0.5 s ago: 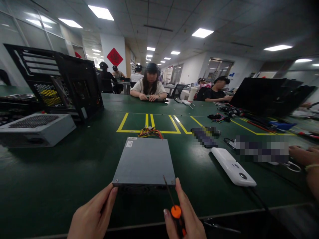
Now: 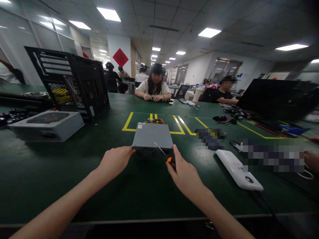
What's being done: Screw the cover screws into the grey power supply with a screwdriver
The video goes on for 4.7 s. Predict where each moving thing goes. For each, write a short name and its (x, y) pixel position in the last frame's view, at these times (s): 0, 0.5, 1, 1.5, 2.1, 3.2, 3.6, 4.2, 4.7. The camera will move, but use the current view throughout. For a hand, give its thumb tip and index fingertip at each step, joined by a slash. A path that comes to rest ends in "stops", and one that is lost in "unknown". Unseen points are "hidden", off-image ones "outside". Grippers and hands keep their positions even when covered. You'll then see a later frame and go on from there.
grey power supply with coloured cables: (153, 139) (153, 126) stops
orange and black screwdriver: (169, 160) (167, 135) (178, 135) (174, 136) (180, 131) (173, 140) (171, 141) (182, 141) (185, 147)
left hand: (133, 151)/(133, 153) (139, 133)/(137, 135) (146, 138)/(146, 137) (158, 144)/(161, 143) (142, 144)/(144, 143) (147, 146)/(149, 146) (148, 147)/(150, 147) (150, 145)/(150, 145) (157, 154)/(157, 152)
right hand: (169, 163)/(174, 146) (166, 138)/(169, 130) (175, 135)/(174, 134) (172, 139)/(172, 135) (180, 134)/(185, 127) (169, 141)/(176, 129) (166, 142)/(172, 131) (174, 141)/(184, 131) (177, 146)/(187, 141)

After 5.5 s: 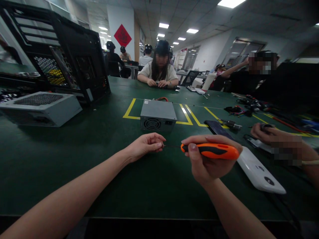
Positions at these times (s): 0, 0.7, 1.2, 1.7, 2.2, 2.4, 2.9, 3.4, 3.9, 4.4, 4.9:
orange and black screwdriver: (203, 150) (178, 174) (160, 177) (146, 172) (150, 168) (150, 168) (153, 166) (161, 156) (166, 151) stops
small metal screw: (164, 145) (155, 137) (150, 132) (145, 132) (148, 126) (148, 127) (149, 127) (161, 124) (167, 123) (170, 124) (167, 125)
left hand: (163, 146)/(165, 141) (155, 133)/(158, 126) (150, 130)/(154, 123) (148, 129)/(152, 122) (146, 123)/(153, 126) (148, 125)/(152, 128) (150, 126)/(152, 130) (151, 127)/(157, 131) (153, 129)/(157, 132) stops
right hand: (188, 146)/(208, 138) (166, 172)/(165, 167) (152, 207)/(146, 172) (140, 207)/(137, 176) (142, 192)/(141, 171) (142, 191)/(142, 172) (147, 180)/(147, 173) (152, 165)/(154, 162) (157, 156)/(159, 156) (162, 151)/(164, 154) (161, 151)/(162, 153)

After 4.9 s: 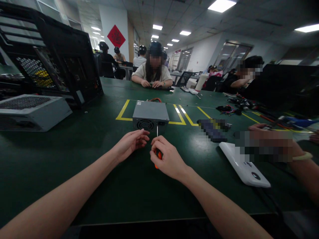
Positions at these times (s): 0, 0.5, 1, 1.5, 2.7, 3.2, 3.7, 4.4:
orange and black screwdriver: (158, 150) (158, 149) (159, 149) (164, 147) (162, 147) stops
left hand: (145, 131)/(149, 133) (145, 131)/(149, 133) (145, 130)/(149, 133) (146, 134)/(148, 131) (146, 130)/(154, 118) stops
right hand: (152, 153)/(154, 154) (153, 151)/(153, 152) (156, 147)/(153, 141) (159, 142)/(164, 136) (161, 140)/(157, 142) stops

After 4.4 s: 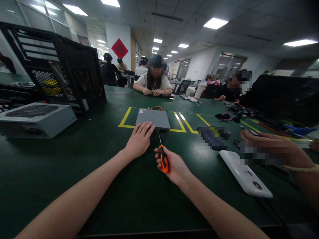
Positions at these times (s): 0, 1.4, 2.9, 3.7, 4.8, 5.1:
left hand: (149, 138)/(156, 126) (150, 138)/(157, 126) (150, 138)/(157, 127) (149, 139)/(157, 133) stops

